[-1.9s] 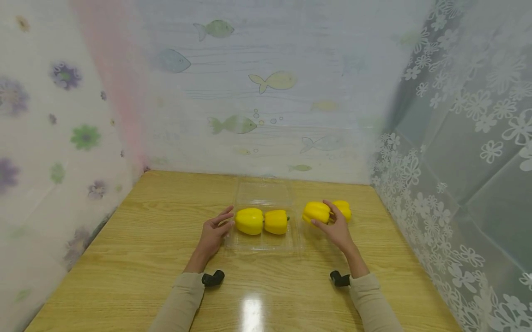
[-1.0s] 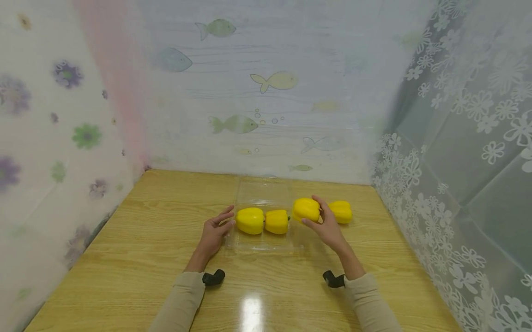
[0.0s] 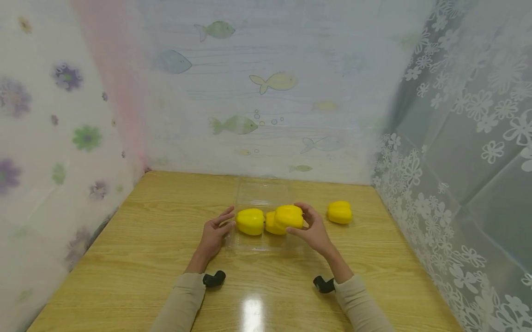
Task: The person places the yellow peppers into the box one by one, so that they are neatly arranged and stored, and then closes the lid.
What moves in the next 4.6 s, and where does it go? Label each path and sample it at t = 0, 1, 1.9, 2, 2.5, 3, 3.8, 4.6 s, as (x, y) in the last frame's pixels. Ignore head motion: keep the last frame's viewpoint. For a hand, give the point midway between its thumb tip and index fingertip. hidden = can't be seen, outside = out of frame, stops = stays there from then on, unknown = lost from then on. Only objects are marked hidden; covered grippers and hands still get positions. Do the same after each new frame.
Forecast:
yellow bell pepper: (289, 218) (273, 227) (259, 229) (258, 231) (257, 233) (256, 234) (250, 232) (251, 236)
right hand: (288, 216) (272, 224) (257, 226) (257, 227) (255, 230) stops

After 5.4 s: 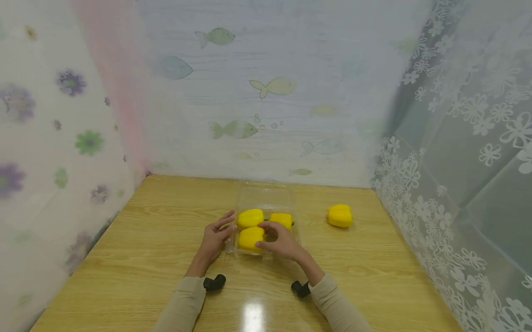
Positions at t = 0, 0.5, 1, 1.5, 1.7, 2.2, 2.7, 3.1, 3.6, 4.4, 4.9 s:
right hand: (254, 234) (254, 234) (254, 234) (261, 228) (267, 222) (287, 214) (305, 211) (321, 209) (337, 202) (335, 210) (335, 209)

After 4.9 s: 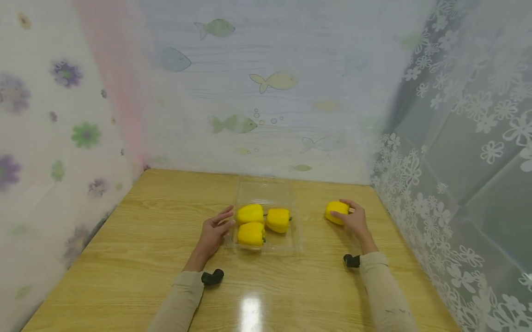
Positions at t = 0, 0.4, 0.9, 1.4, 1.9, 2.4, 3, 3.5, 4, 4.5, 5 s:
yellow bell pepper: (337, 213) (336, 213) (337, 212) (335, 214) (332, 215) (331, 216) (331, 216) (331, 216) (332, 216) (329, 216) (324, 216)
right hand: (334, 205) (333, 206) (333, 205) (332, 207) (329, 209) (329, 211) (328, 212) (329, 211) (331, 209) (328, 210) (324, 211)

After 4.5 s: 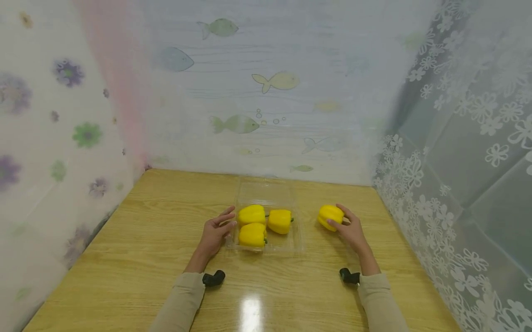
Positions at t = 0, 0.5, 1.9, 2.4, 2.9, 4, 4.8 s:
yellow bell pepper: (331, 218) (326, 217) (315, 214) (305, 216) (292, 223) (284, 229) (283, 232)
right hand: (330, 211) (325, 212) (314, 211) (305, 213) (292, 220) (283, 227) (280, 227)

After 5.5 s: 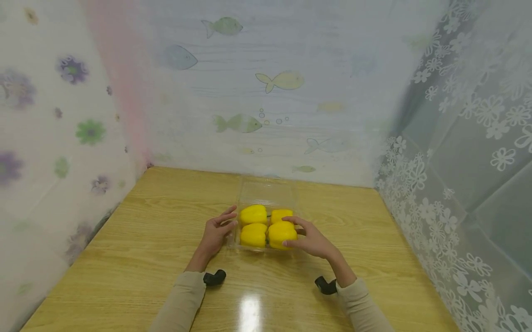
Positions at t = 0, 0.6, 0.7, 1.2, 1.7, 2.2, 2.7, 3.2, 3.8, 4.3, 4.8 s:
right hand: (280, 231) (280, 229) (279, 230) (278, 232) (278, 231) (278, 234) (277, 236) (276, 237) (278, 234) (279, 234) (288, 220)

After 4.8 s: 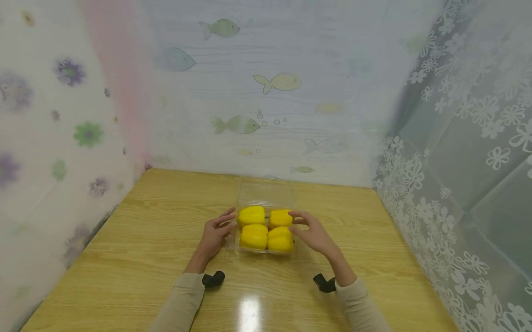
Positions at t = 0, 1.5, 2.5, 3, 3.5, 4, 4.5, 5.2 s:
clear plastic hinged box lid: (267, 192) (267, 191) (268, 179) (268, 178) (269, 179) (269, 179) (269, 180) (268, 187)
right hand: (286, 220) (295, 198) (295, 182) (295, 179) (297, 182) (296, 178) (296, 181) (299, 187)

